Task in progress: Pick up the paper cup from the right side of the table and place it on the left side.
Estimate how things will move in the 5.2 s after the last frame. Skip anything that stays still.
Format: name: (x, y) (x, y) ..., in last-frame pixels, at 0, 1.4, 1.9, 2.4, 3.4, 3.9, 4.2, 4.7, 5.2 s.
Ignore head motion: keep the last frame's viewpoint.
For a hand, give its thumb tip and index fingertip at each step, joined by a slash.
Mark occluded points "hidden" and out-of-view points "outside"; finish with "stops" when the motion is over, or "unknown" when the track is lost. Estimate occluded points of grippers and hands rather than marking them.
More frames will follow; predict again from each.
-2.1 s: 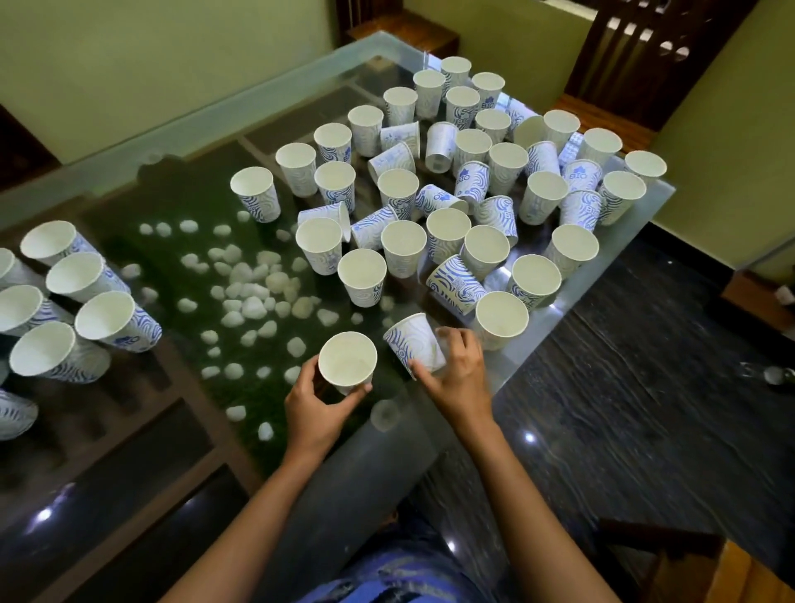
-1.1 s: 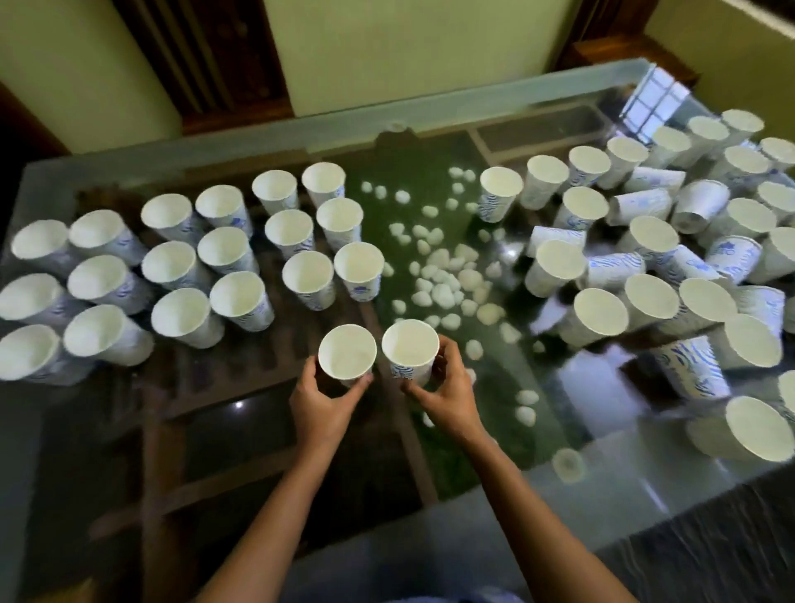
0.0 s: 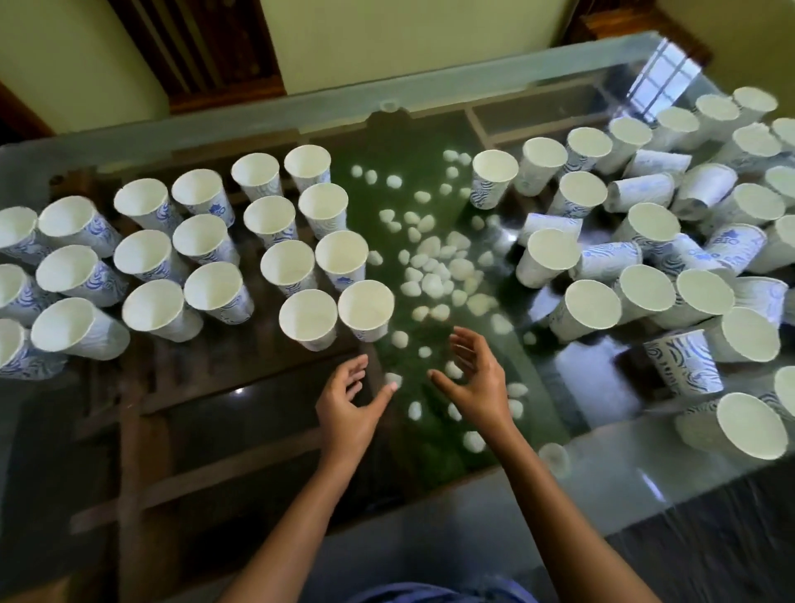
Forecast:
blue-patterned white paper cup: (548, 256) (487, 298) (343, 400) (178, 386) (169, 372) stops
blue-patterned white paper cup: (585, 310) (554, 328) (407, 397) (243, 370) (236, 352) stops
blue-patterned white paper cup: (550, 226) (550, 226) (550, 226) (550, 226) (550, 226) (550, 226) (550, 226) (540, 239) (512, 234)
blue-patterned white paper cup: (607, 260) (607, 260) (607, 260) (607, 260) (607, 260) (607, 260) (607, 260) (608, 248) (588, 250)
left hand: (392, 386)/(367, 357) (506, 322)/(472, 278) (359, 429)/(314, 381) (205, 406)/(152, 373) (261, 449)/(236, 419) (491, 328)/(480, 291) (545, 259)/(545, 216) (524, 254)/(540, 210) (521, 256)/(496, 213)
right hand: (426, 373)/(451, 330) (526, 344)/(570, 318) (379, 429)/(412, 377) (228, 405)/(255, 349) (303, 415)/(331, 362) (514, 345)/(544, 317) (560, 290)/(585, 266) (585, 275)/(588, 238) (560, 279)/(556, 253)

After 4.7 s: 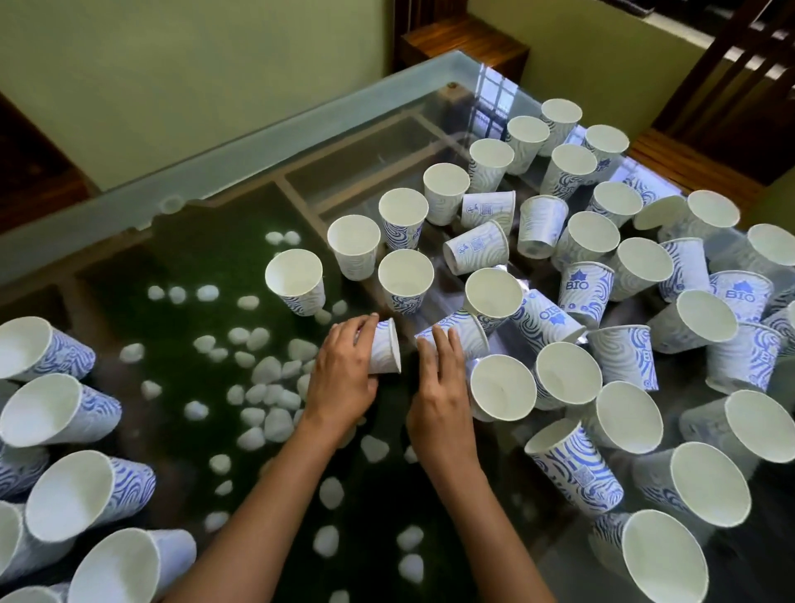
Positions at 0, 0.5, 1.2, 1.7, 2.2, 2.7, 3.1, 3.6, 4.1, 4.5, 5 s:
blue-patterned white paper cup: (376, 347) (334, 360) (306, 385) (291, 454) outside outside outside outside outside stops
blue-patterned white paper cup: (456, 338) (436, 346) (416, 377) (384, 451) outside outside outside outside outside stops
left hand: (365, 370)/(367, 310) (355, 384)/(307, 338) (334, 405)/(280, 369) (326, 475)/(263, 437) outside outside outside outside outside outside (576, 595)/(534, 531)
right hand: (437, 387)/(428, 337) (412, 396)/(396, 366) (386, 386)/(446, 370) (359, 489)/(394, 432) outside outside outside outside outside outside outside

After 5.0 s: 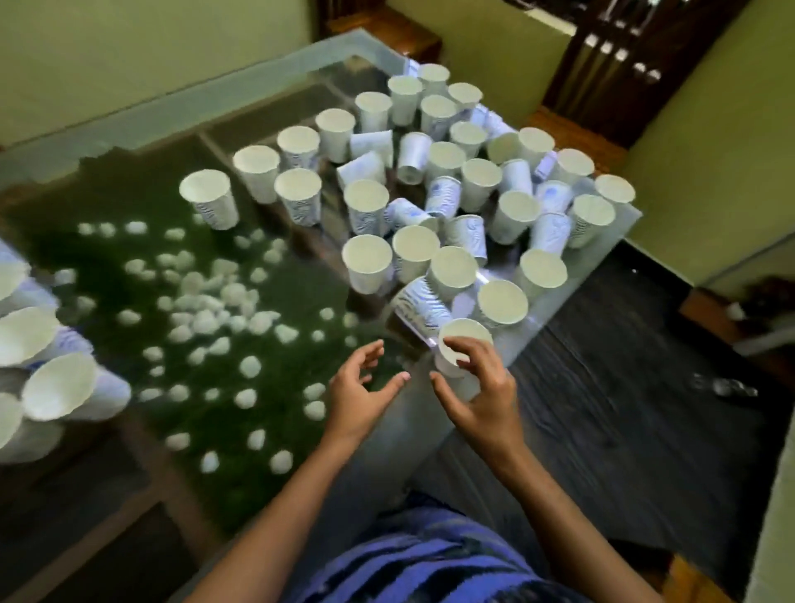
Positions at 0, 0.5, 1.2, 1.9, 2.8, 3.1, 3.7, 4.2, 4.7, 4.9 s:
blue-patterned white paper cup: (422, 310) (423, 306) (342, 339) outside outside outside stops
blue-patterned white paper cup: (462, 347) (462, 347) (411, 356) outside outside outside stops
left hand: (408, 372)/(384, 342) (440, 292)/(408, 306) (350, 353)/(318, 341) outside outside outside outside (344, 313)/(311, 284) (383, 277)/(349, 253) (379, 275)/(344, 254)
right hand: (438, 371)/(450, 341) (440, 377)/(479, 337) (389, 387)/(411, 342) outside outside outside (35, 549)/(54, 476) (370, 326)/(389, 296) (398, 297)/(425, 275) (394, 286)/(432, 260)

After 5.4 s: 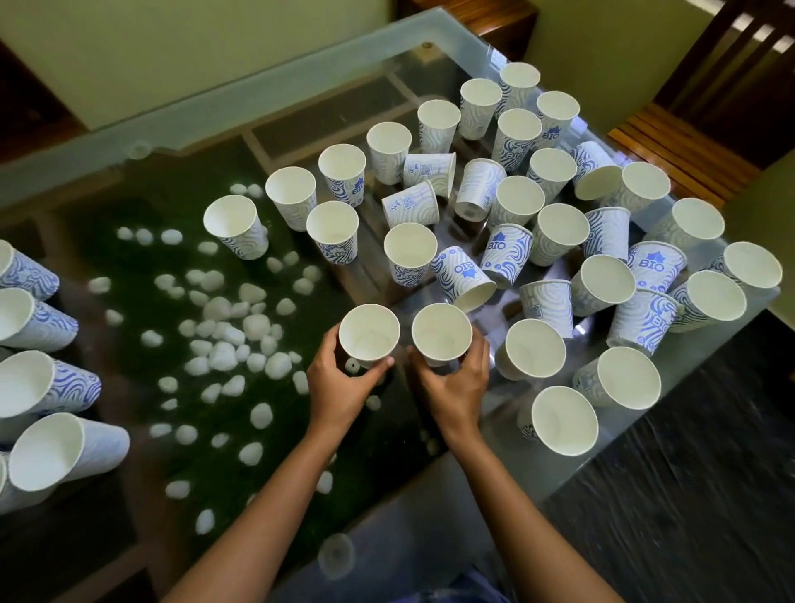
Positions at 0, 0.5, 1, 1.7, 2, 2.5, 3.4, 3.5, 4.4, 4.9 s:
blue-patterned white paper cup: (369, 336) (208, 465) outside outside stops
blue-patterned white paper cup: (441, 334) (295, 432) (31, 590) outside stops
blue-patterned white paper cup: (236, 226) (236, 226) (236, 226) (236, 226) (236, 226) (236, 226) (236, 221) (238, 218) (152, 422) (2, 588)
blue-patterned white paper cup: (334, 231) (334, 231) (334, 231) (334, 231) (334, 231) (334, 231) (336, 230) (336, 231) (250, 374) (101, 520)
left hand: (389, 361)/(351, 328) (250, 484)/(201, 452) outside outside outside (73, 590)/(20, 578) (278, 243)/(218, 243) (277, 235)/(215, 237) (197, 436)/(133, 432) (66, 582)/outside
right hand: (409, 350)/(452, 325) (271, 466)/(310, 407) outside/(40, 556) outside outside (96, 554)/(118, 477) (310, 257)/(357, 222) (312, 252)/(356, 219) (228, 418)/(261, 355) (99, 568)/(111, 487)

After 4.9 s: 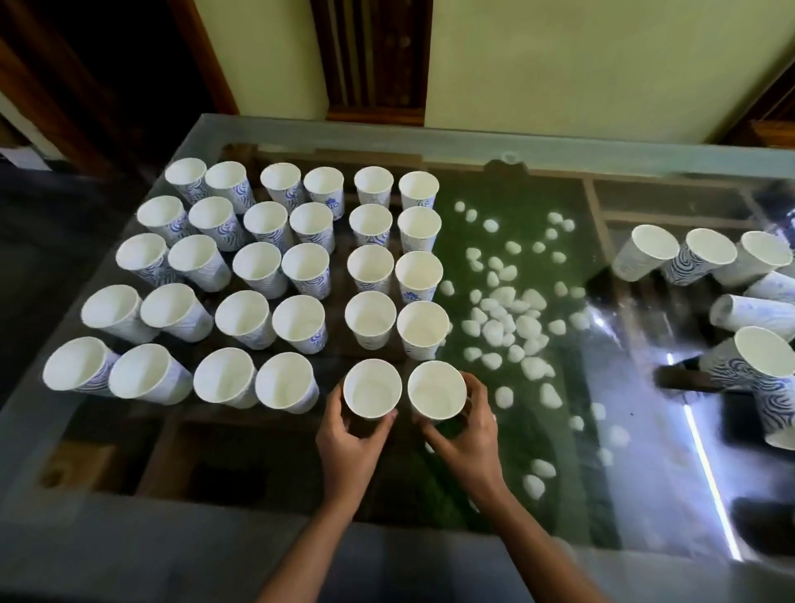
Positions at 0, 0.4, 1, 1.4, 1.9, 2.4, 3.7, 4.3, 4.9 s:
blue-patterned white paper cup: hidden hidden outside outside outside outside (356, 467) (366, 457) (366, 457)
blue-patterned white paper cup: hidden hidden outside outside outside outside (426, 489) (431, 480) (432, 478)
left hand: (392, 415)/(350, 385) (385, 414)/(346, 382) (454, 500)/(440, 463) (712, 599)/(694, 537) outside outside (370, 504)/(343, 453) (361, 514)/(335, 461) outside/(566, 601)
right hand: (417, 423)/(452, 376) (404, 425)/(447, 376) (511, 512)/(553, 481) outside outside outside (396, 509)/(447, 469) (401, 518)/(465, 470) outside

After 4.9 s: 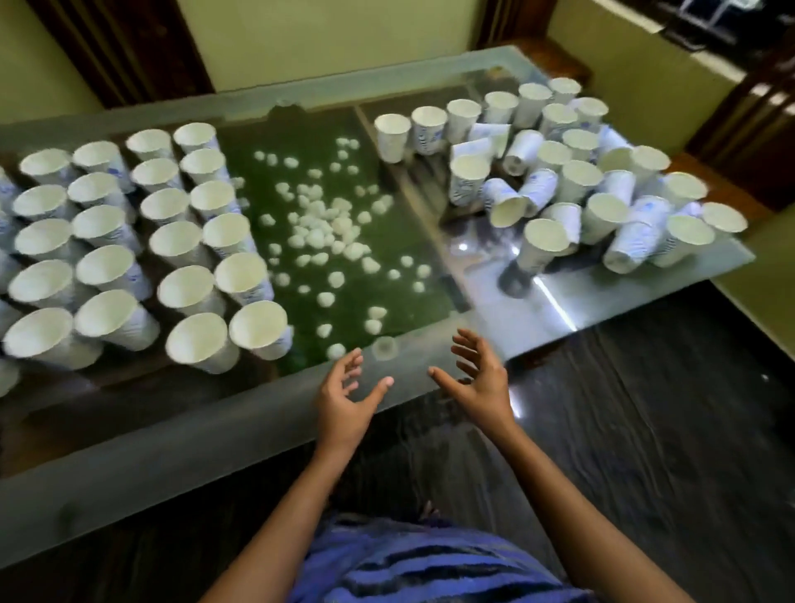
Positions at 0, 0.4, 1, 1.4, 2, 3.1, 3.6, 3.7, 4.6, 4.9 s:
blue-patterned white paper cup: (542, 245) (542, 245) (533, 239) (509, 235) (511, 271) (169, 501) outside outside outside outside
blue-patterned white paper cup: (564, 220) (564, 220) (564, 220) (556, 225) (557, 252) (245, 404) (75, 417) (34, 412) outside outside
left hand: (395, 381)/(369, 351) (513, 328)/(491, 298) (548, 253)/(519, 229) (530, 247)/(496, 229) (534, 282)/(493, 271) (214, 482)/(146, 507) (37, 483)/outside (1, 480)/outside outside outside
right hand: (434, 372)/(461, 333) (548, 338)/(575, 317) (565, 242)/(582, 238) (545, 235)/(559, 236) (551, 280)/(560, 255) (261, 448)/(250, 387) (81, 457)/(76, 395) (45, 456)/(44, 392) outside outside

